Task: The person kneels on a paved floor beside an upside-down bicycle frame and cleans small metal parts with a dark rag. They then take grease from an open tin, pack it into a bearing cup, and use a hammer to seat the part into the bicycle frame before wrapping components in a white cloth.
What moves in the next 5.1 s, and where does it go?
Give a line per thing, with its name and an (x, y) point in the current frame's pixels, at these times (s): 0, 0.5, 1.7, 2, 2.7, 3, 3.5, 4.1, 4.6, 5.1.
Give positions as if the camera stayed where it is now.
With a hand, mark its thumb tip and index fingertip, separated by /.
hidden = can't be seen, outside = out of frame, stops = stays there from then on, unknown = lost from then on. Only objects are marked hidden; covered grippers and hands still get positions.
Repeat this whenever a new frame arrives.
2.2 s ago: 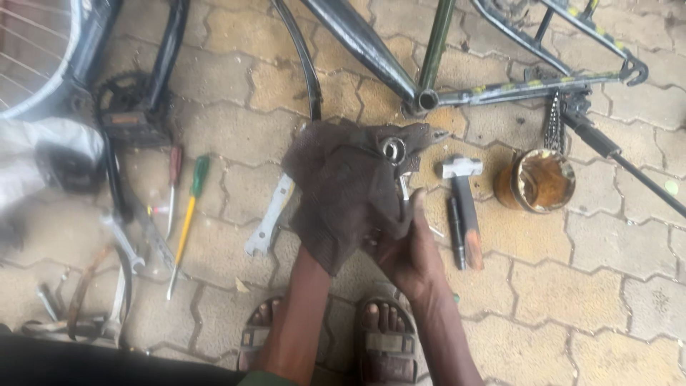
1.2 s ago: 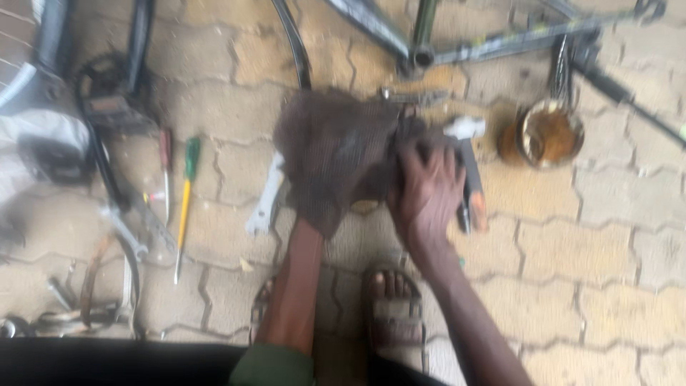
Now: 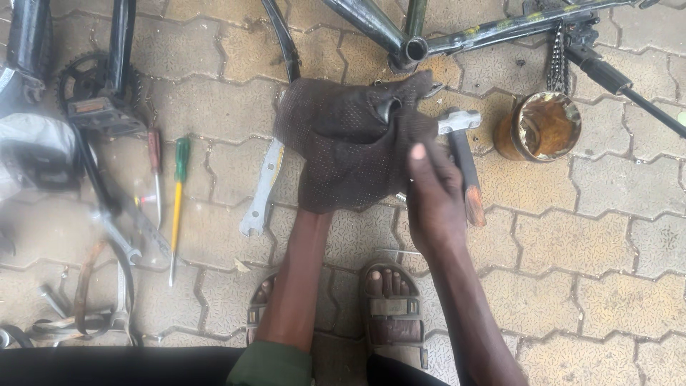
dark perforated rag: (356, 142) (363, 146) (357, 157) (369, 157) (358, 156) (356, 155) (370, 157) (370, 157) (379, 158) (413, 148)
small metal bearing cup: (390, 108) (398, 111) (412, 125) (410, 127) (403, 130) (437, 118) (479, 103) (415, 123) (364, 97) (383, 112)
left hand: (345, 130)/(347, 115) (351, 133)/(355, 121) (341, 132)/(348, 122) (364, 133)/(372, 123) (356, 118)/(364, 104) (334, 134)/(344, 125) (468, 186)/(471, 193) (414, 125)/(418, 114) (360, 112)/(355, 77) (380, 113)/(389, 95)
right hand: (415, 154)/(408, 133) (382, 187)/(396, 122) (438, 133)/(433, 137) (436, 139)/(429, 138) (425, 149)/(415, 128) (440, 131)/(444, 116) (487, 112)/(492, 96) (439, 131)/(437, 120) (375, 187)/(373, 184) (389, 157)/(398, 128)

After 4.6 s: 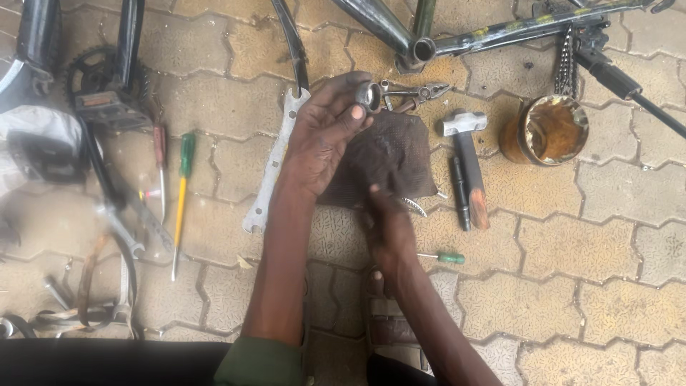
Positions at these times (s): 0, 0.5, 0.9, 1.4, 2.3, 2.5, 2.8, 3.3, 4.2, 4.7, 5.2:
dark perforated rag: (384, 159) (418, 149) (426, 122) (417, 113) (404, 141) (412, 148) (415, 159) (477, 173) (411, 164) (391, 142) (427, 126)
small metal bearing cup: (370, 96) (389, 112) (397, 111) (401, 110) (395, 117) (383, 94) (389, 106) (356, 136) hidden hidden hidden
left hand: (366, 112)/(362, 76) (386, 113)/(395, 95) (393, 106)/(396, 105) (396, 105)/(400, 108) (389, 101)/(402, 116) (368, 88)/(389, 96) (377, 101)/(393, 95) (363, 144)/(364, 128) (389, 112)/(399, 125) (400, 95)/(419, 94) (419, 123)/(440, 96)
right hand: (378, 188)/(376, 185) (394, 158)/(404, 129) (396, 158)/(400, 126) (402, 153)/(404, 124) (415, 146)/(407, 118) (443, 156)/(441, 127) (479, 160)/(448, 153) (571, 172)/(548, 142) (474, 146)/(445, 150) (496, 118)/(486, 113) (505, 113)/(501, 94)

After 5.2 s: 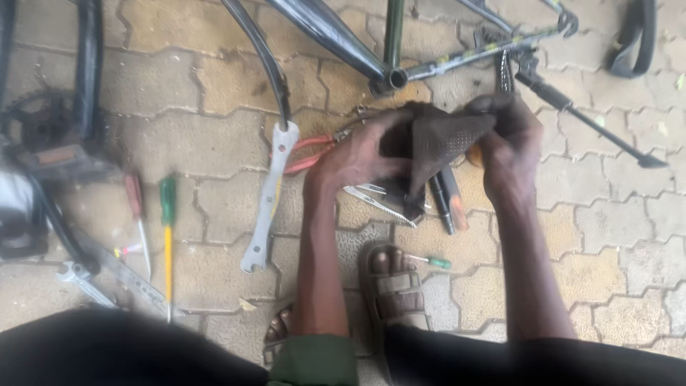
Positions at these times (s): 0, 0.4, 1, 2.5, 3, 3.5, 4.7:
dark perforated rag: (429, 150) (413, 184) (405, 125) (403, 143) (395, 142) (397, 145) (398, 155)
left hand: (411, 145)/(422, 118) (394, 136)/(391, 138) (332, 22)/(265, 43) (353, 25)/(293, 33) (360, 14)/(335, 40) (352, 16)/(324, 32) (347, 35)/(302, 38)
right hand: (476, 129)/(473, 113) (454, 192)/(460, 192) (426, 102)/(418, 97) (401, 98)/(410, 99) (378, 77)/(377, 84) (387, 115)/(386, 113) (378, 75)/(365, 83)

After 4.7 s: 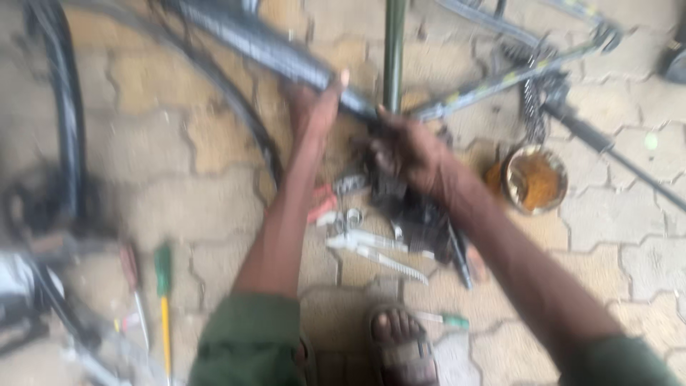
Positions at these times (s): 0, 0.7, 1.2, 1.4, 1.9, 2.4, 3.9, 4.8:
dark perforated rag: (407, 198) (412, 194) (411, 184) (435, 187) (424, 213) (378, 190) (377, 225) (398, 192)
left hand: (347, 69)/(300, 72) (343, 80)/(290, 94) (344, 76)/(287, 88) (341, 75)/(290, 88) (412, 162)/(405, 170) (368, 165)/(362, 170) (370, 174)/(365, 170) (358, 99)/(311, 94)
right hand: (381, 113)/(369, 120) (390, 152)/(388, 153) (428, 153)/(414, 140) (459, 191)/(447, 177) (471, 197)/(457, 186) (496, 166)/(487, 146) (413, 200)/(414, 185) (402, 171)/(396, 138)

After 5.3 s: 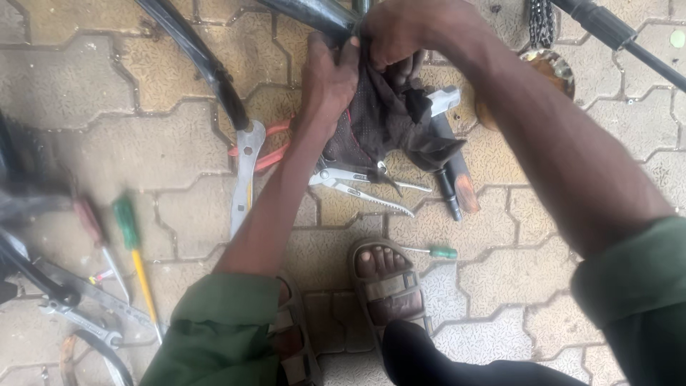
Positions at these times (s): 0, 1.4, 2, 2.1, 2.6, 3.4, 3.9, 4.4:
dark perforated rag: (391, 118) (379, 113) (376, 117) (380, 120) (376, 137) (379, 108) (357, 126) (376, 106)
small green-handled screwdriver: (422, 250) (418, 38) (406, 37) (405, 37) hidden hidden hidden hidden
left hand: (354, 41)/(341, 43) outside/(295, 32) (334, 2)/(306, 32) (335, 1)/(302, 33) outside/(321, 38) outside/(322, 32) outside/(326, 16) outside/(322, 23)
right hand: (379, 61)/(377, 57) (428, 45)/(439, 56) (398, 50)/(403, 60) (402, 43)/(405, 49) (356, 43)/(359, 44) (390, 17)/(394, 14) (386, 79)/(402, 72) (383, 18)/(388, 8)

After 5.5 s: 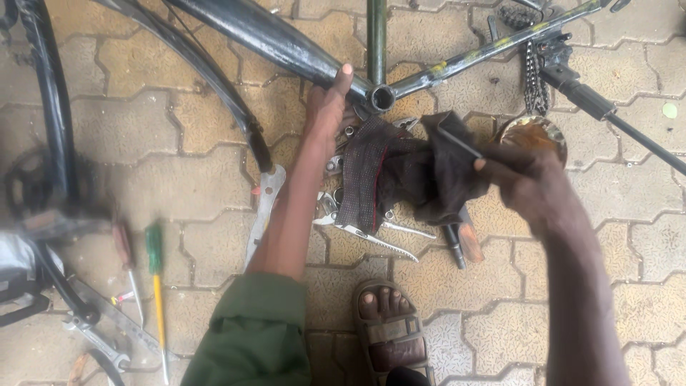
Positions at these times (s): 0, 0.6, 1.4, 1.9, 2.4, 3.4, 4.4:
dark perforated rag: (407, 172) (410, 167) (385, 163) (404, 220) (380, 191) (397, 188) (398, 185)
small green-handled screwdriver: (474, 153) (492, 162) (420, 191) (513, 110) (434, 63) (418, 120) (412, 109)
left hand: (349, 64)/(350, 87) (359, 159)/(348, 140) (354, 161)/(334, 132) (422, 185)/(412, 103) (383, 130)/(377, 122) (382, 101)/(376, 110) (392, 132)/(368, 109)
right hand: (483, 167)/(475, 160) (490, 173)/(481, 164) (411, 212)/(419, 209) (499, 137)/(486, 133) (429, 85)/(425, 71) (436, 117)/(427, 118) (427, 103)/(422, 107)

